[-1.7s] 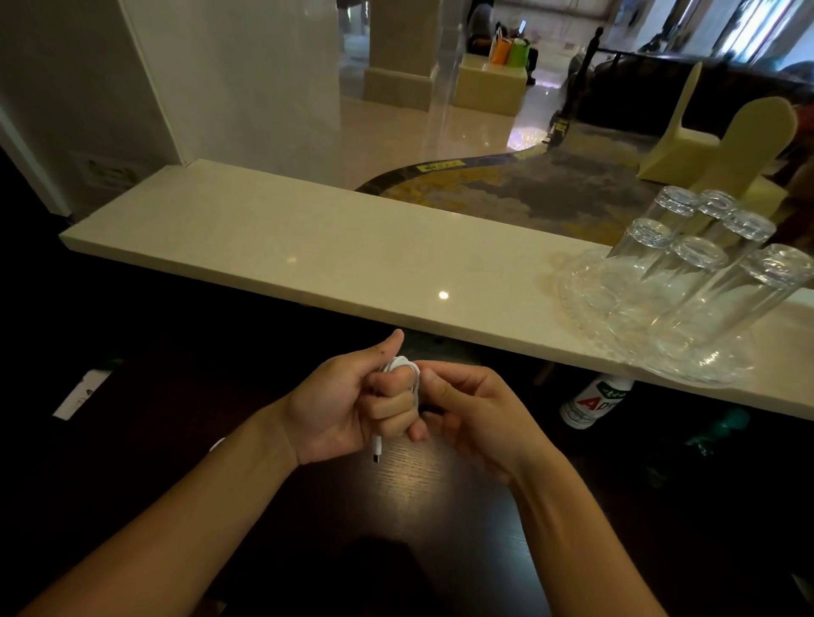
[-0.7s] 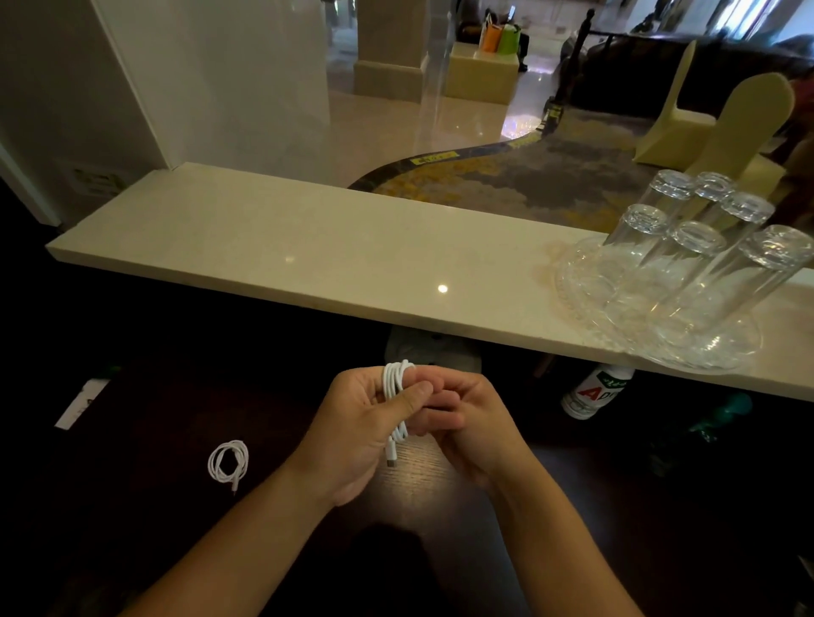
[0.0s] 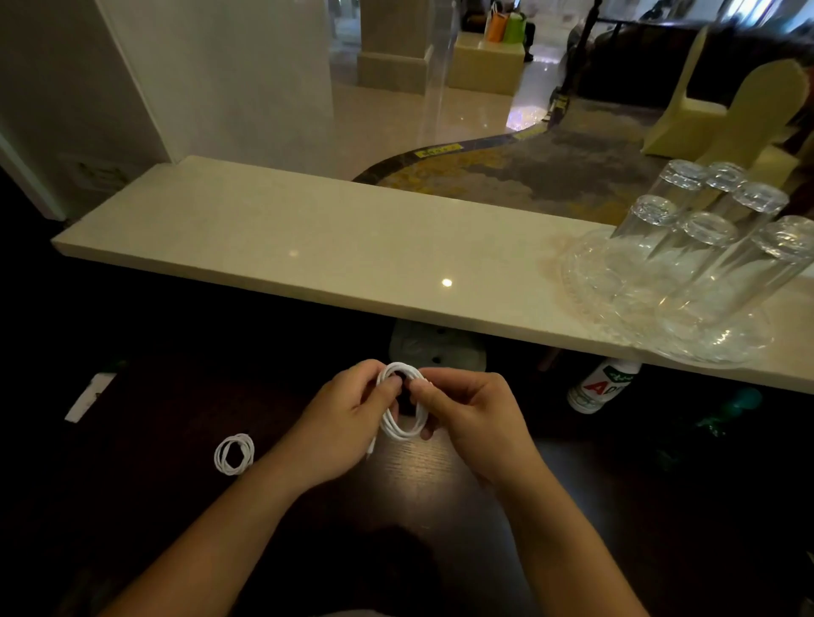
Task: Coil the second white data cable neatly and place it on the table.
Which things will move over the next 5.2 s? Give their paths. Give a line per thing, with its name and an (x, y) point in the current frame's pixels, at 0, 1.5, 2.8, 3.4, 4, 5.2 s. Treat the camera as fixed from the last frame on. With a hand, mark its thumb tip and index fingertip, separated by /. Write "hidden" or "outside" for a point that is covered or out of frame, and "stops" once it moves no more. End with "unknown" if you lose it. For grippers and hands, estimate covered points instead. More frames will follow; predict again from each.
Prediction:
white data cable with protruding USB plug: (402, 401) (397, 397) (386, 398) (385, 423) (371, 440) (280, 468)
left hand: (397, 372)/(407, 389) (392, 377)/(388, 387) (391, 372)/(400, 388) (399, 402)/(410, 409) (370, 413)/(384, 425) (226, 450)/(252, 474)
right hand: (415, 381)/(398, 377) (399, 422)/(395, 382) (408, 424)/(414, 406) (410, 412)/(406, 395) (409, 421)/(385, 421) (290, 441)/(282, 445)

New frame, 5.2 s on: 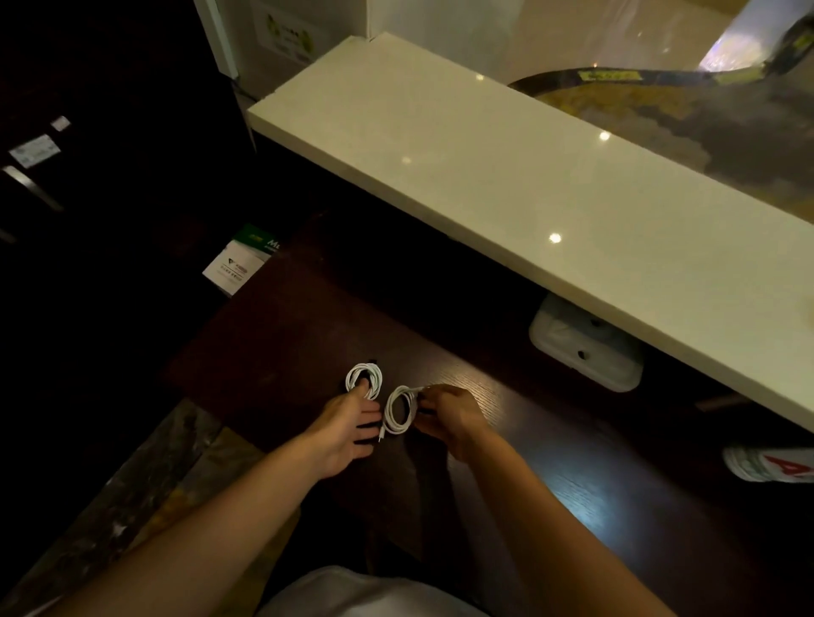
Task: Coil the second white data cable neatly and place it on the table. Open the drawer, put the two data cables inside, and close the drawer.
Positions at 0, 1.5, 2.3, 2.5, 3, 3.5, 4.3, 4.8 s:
dark wooden drawer with metal handle: hidden (343, 548) (371, 501) (364, 507) (334, 547) (329, 570) (328, 552) (328, 552)
left hand: (367, 383)/(379, 409) (306, 586)/(310, 594) (357, 519)/(369, 510) (337, 550)/(336, 553) outside/(314, 603) outside (262, 479)/(271, 477) (348, 377)/(350, 365)
right hand: (424, 395)/(414, 395) outside (374, 545)/(372, 523) (355, 572)/(353, 559) outside outside (351, 502)/(353, 498) (368, 392)/(376, 391)

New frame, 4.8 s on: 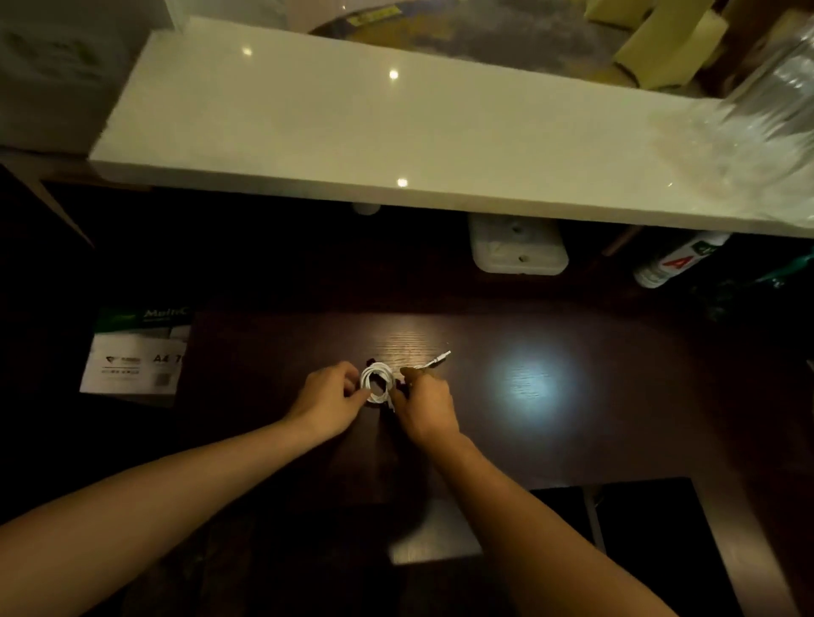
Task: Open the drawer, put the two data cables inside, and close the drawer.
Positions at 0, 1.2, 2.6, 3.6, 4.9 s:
white data cable with protruding USB plug: (412, 375) (427, 383) (500, 595) (426, 528) (424, 508)
white data cable in a round coil: (376, 382) (423, 389) outside (429, 539) outside
dark wooden drawer with metal handle: (413, 534) (413, 534) (413, 534) (413, 534) (444, 592)
left hand: (369, 386)/(359, 376) (425, 380)/(414, 366) (501, 606)/(487, 580) (421, 533)/(411, 518) outside
right hand: (395, 387)/(398, 383) (443, 385)/(433, 385) (518, 604)/(506, 599) (436, 532)/(435, 521) outside

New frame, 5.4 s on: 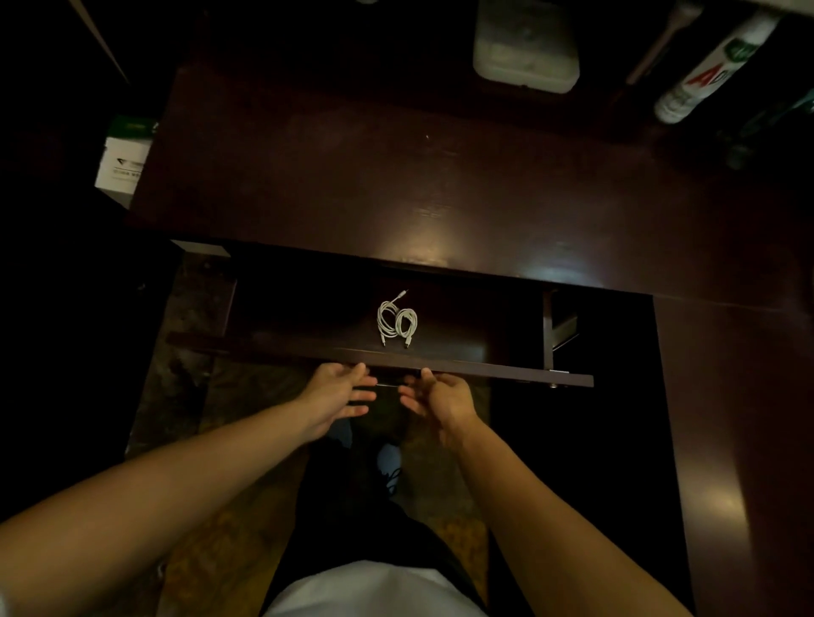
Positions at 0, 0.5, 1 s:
dark wooden drawer with metal handle: (388, 323) (398, 290) (394, 280)
left hand: (364, 367)/(367, 369) (371, 304)/(370, 305) (380, 282)/(374, 273)
right hand: (424, 371)/(415, 374) (426, 304)/(417, 313) (408, 288)/(401, 291)

